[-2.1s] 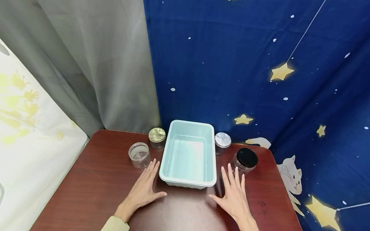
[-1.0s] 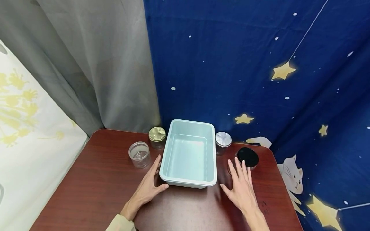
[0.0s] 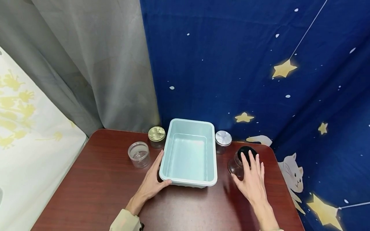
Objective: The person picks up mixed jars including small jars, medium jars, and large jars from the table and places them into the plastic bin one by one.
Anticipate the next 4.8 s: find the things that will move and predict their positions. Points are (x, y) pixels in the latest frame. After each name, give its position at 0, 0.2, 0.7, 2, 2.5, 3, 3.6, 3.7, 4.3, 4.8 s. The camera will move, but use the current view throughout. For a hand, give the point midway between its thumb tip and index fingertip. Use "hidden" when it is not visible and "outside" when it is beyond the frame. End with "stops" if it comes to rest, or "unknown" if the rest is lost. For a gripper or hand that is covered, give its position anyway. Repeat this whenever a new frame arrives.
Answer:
right hand: (235, 165) (238, 164) (242, 163) (246, 159) (245, 159) (245, 159) (246, 159) (246, 160) (242, 158) (239, 157)

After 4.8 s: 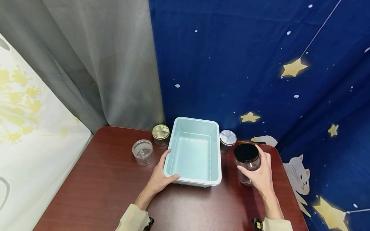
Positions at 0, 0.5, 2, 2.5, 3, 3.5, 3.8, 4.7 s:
clear jar with black lid: (247, 163) (244, 161) (230, 156) (223, 152) (217, 150) (208, 147) (206, 148) (198, 153)
right hand: (244, 157) (239, 155) (222, 151) (215, 149) (209, 147) (198, 146) (196, 147) (186, 151)

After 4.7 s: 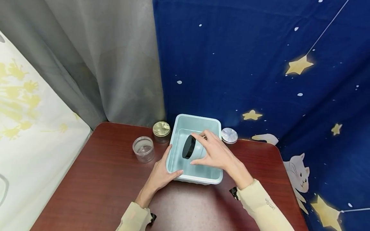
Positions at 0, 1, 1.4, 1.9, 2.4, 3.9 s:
right hand: (188, 149) (184, 151) (183, 149) (183, 148) (183, 146) (180, 149)

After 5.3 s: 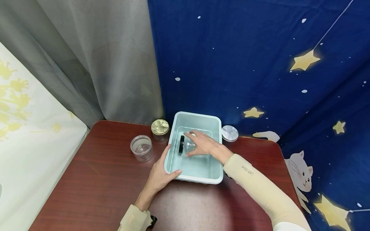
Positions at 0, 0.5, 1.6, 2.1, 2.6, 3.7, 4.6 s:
clear jar with black lid: (195, 147) (195, 137) stops
right hand: (182, 145) (184, 143) (191, 140) (194, 141) (197, 141) (208, 139) (217, 137)

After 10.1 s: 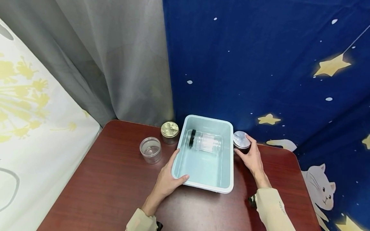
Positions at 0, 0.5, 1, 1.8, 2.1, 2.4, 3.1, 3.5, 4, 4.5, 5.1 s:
clear jar with silver lid: (241, 143) (241, 144) (244, 145) (248, 147) (249, 147) (251, 147) (253, 147) (253, 147) (251, 148) (248, 149) (245, 148)
right hand: (239, 143) (240, 143) (244, 143) (249, 145) (250, 144) (251, 144) (253, 142) (253, 142) (250, 144) (246, 143) (242, 143)

